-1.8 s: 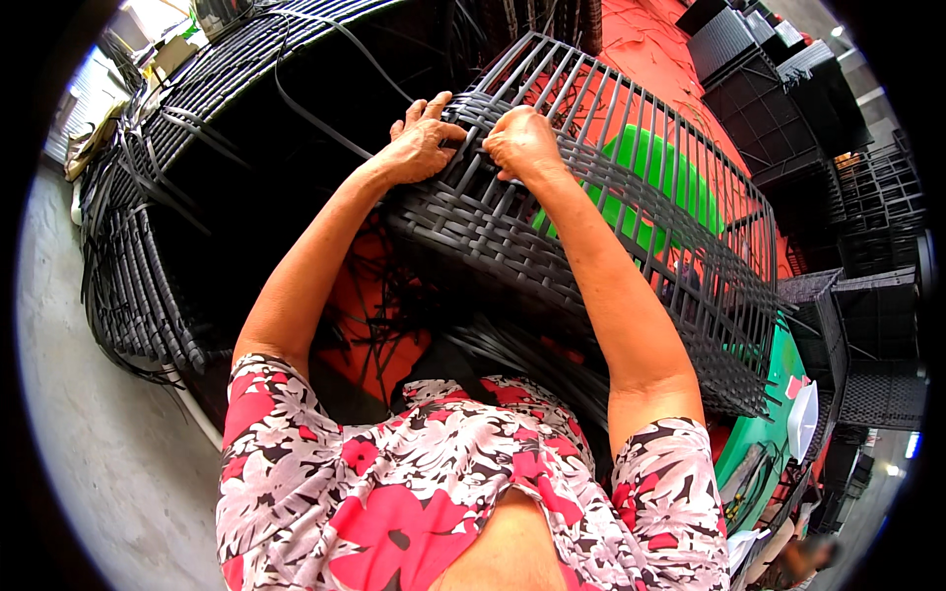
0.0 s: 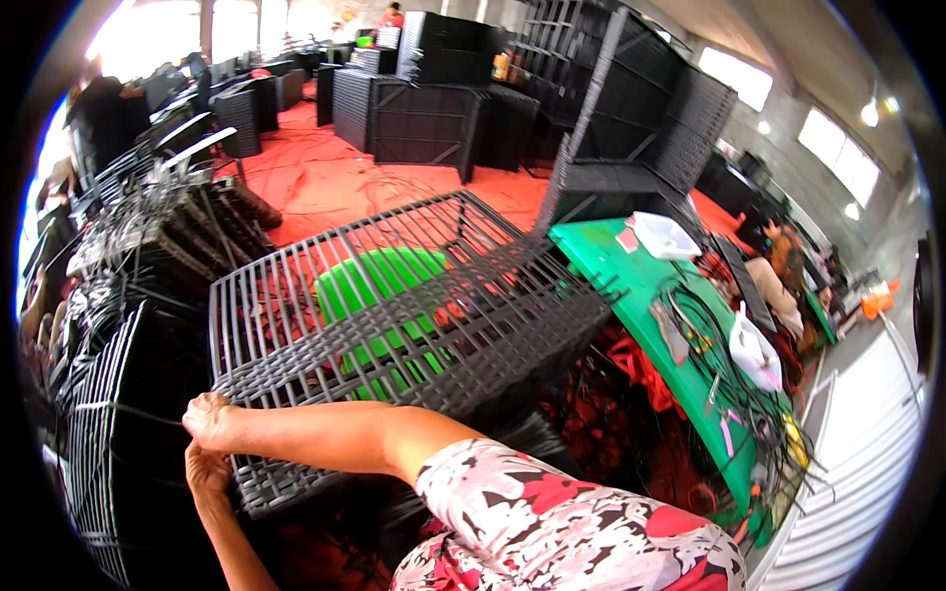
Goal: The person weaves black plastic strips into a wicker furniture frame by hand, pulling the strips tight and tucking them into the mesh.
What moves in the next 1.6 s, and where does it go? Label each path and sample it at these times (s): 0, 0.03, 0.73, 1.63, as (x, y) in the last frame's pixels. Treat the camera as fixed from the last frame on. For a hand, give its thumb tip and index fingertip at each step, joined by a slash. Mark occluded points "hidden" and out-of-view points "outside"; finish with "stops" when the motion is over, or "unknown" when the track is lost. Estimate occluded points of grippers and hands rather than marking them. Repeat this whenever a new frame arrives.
long black plastic strip: (145, 415) (144, 415) (145, 411) (172, 410)
left hand: (202, 436)/(207, 422) (201, 433)/(207, 419) (227, 427)/(229, 417) (217, 418)/(218, 420)
right hand: (214, 443)/(205, 428) (216, 442)/(207, 428) (216, 430)/(212, 421) (219, 398)/(224, 395)

